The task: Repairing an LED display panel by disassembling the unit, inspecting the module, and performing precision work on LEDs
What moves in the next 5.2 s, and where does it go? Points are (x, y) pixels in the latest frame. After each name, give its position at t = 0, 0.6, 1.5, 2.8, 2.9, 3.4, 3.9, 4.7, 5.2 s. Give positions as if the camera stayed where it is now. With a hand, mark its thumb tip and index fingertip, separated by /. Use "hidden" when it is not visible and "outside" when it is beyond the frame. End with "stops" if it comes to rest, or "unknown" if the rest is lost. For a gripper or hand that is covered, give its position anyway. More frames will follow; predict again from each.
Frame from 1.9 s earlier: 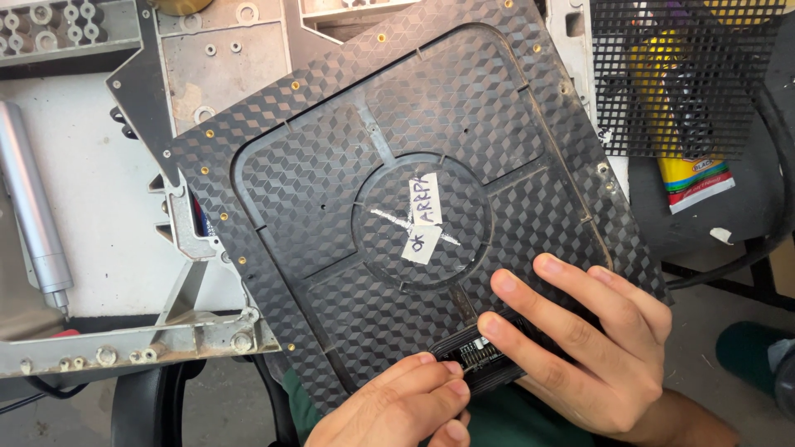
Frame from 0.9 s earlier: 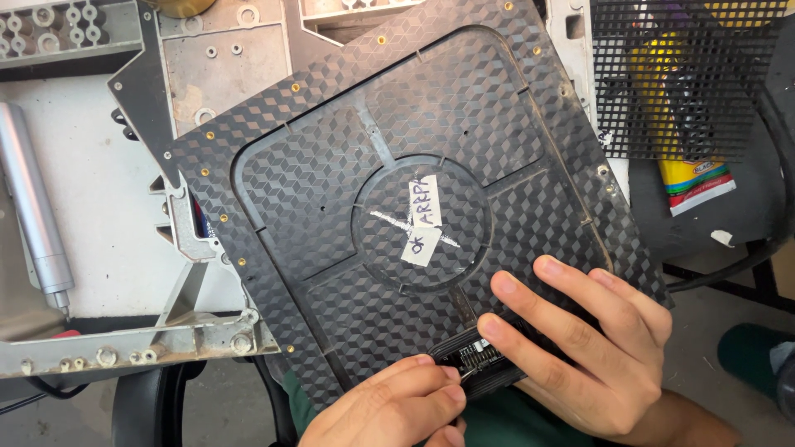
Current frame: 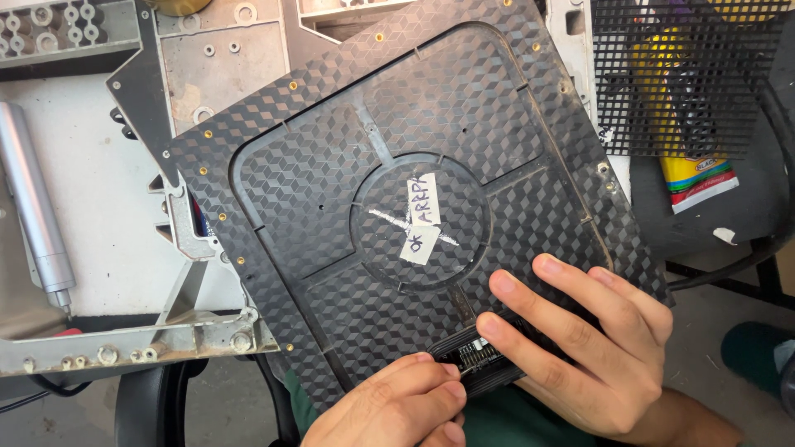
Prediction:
right hand: (534, 352)/(481, 323) (530, 347)/(480, 321) (524, 358)/(482, 322) (521, 356)/(480, 322) (518, 358)/(479, 321) (522, 358)/(480, 322) (518, 356)/(481, 321) stops

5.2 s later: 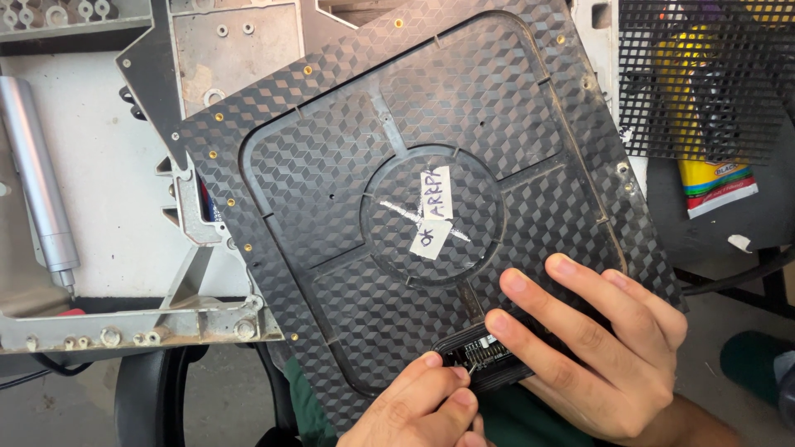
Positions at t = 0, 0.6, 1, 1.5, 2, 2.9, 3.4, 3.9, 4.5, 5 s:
black tweezers: (471, 372) (475, 381) (475, 375) (473, 375) (472, 374) (473, 374) (470, 381) (419, 391) (400, 392) outside
left hand: (469, 407)/(465, 389) (476, 411)/(472, 403) (481, 410)/(472, 398) (475, 402)/(476, 397) (477, 410)/(471, 400) (473, 412)/(467, 396) (468, 413)/(464, 401) (388, 432)/(410, 404) (371, 425)/(390, 406) outside
right hand: (529, 351)/(490, 318) (527, 357)/(492, 320) (538, 355)/(491, 322) (532, 356)/(490, 324) (529, 352)/(486, 323) (515, 358)/(487, 325) (509, 360)/(484, 323) (516, 353)/(509, 324) (511, 359)/(521, 343) (489, 389)/(512, 352)

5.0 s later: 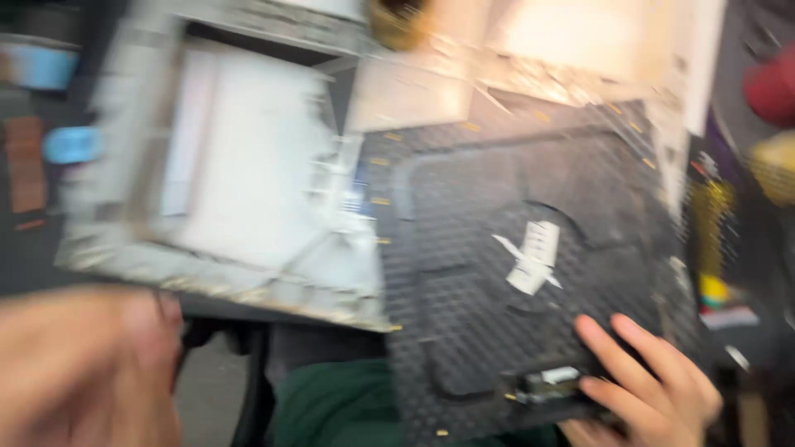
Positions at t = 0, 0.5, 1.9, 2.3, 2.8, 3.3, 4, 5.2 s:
square black LED module: (532, 263) hidden (463, 234) (172, 244) (142, 199) (183, 185) (182, 200) (164, 204)
black tweezers: (166, 305) outside outside stops
left hand: (197, 368)/(207, 311) outside unknown

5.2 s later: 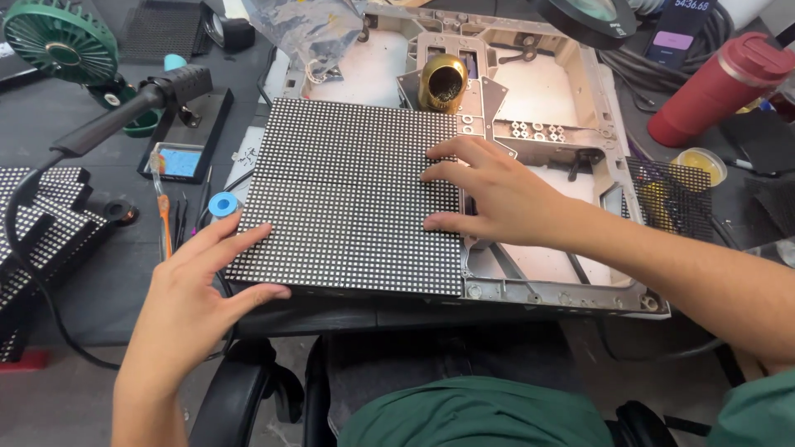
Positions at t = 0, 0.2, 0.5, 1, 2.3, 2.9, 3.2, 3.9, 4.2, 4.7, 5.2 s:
left hand: (283, 293)/(266, 226) (281, 291)/(265, 226) (281, 291)/(266, 225) (279, 294)/(263, 223) (284, 290)/(269, 218) (283, 289)/(270, 217) (320, 310)/(279, 262) (433, 298)/(435, 336) (428, 298)/(427, 322) (439, 326)/(429, 310) (439, 328)/(417, 331)
right hand: (428, 228)/(423, 181) (426, 229)/(422, 182) (425, 230)/(421, 183) (432, 302)/(443, 230) (425, 297)/(441, 234) (415, 299)/(426, 203) (427, 343)/(432, 262) (508, 308)/(469, 292) (504, 287)/(474, 267) (497, 245)/(469, 229) (491, 251)/(464, 236)

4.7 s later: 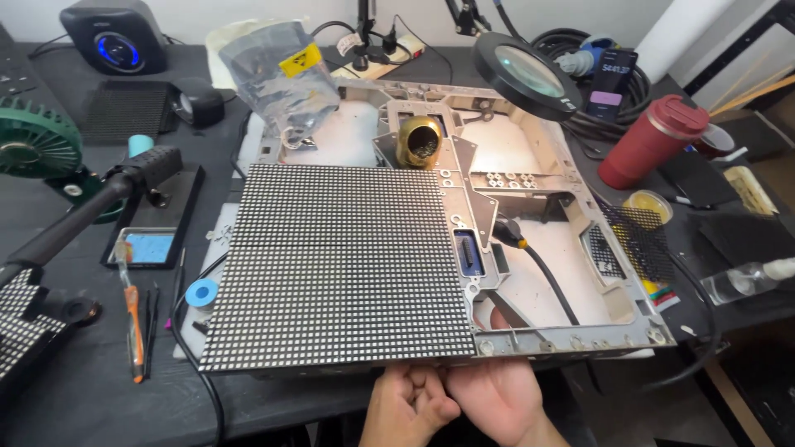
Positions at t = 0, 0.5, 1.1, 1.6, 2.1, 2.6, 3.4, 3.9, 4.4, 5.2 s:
grey metal display cabinet frame: (445, 181) (443, 188) (444, 201) (440, 198) (439, 199) (437, 202) (434, 205) (440, 197) (446, 198) (437, 199)
left hand: (452, 405)/(435, 386) (456, 410)/(429, 414) (469, 408)/(437, 435) (460, 412)/(435, 444) (454, 413)/outside (451, 415)/outside (436, 397)/outside outside/(436, 382) outside/(452, 429) outside/(457, 390)
right hand: (495, 306)/(465, 292) (490, 312)/(460, 300) (487, 325)/(456, 305) (493, 323)/(470, 308) (487, 326)/(458, 305) (493, 326)/(469, 310) (480, 328)/(458, 315) (488, 320)/(465, 308) (497, 323)/(476, 307) (509, 345)/(476, 310)

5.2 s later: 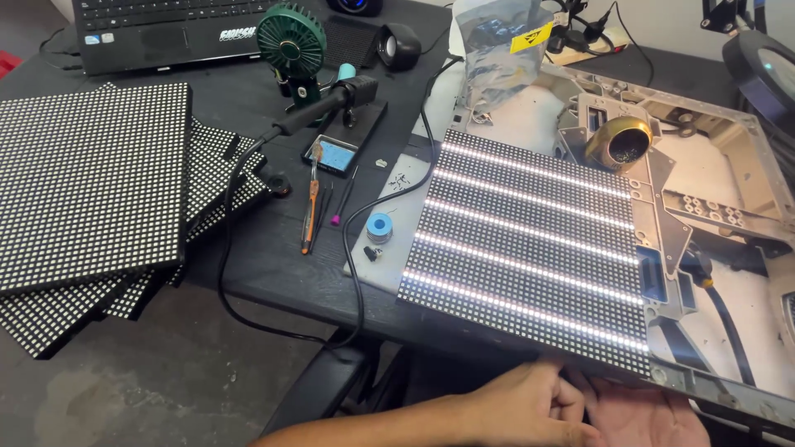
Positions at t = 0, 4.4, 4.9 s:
left hand: (601, 441)/(584, 385) (595, 445)/(552, 434) (586, 436)/(542, 430)

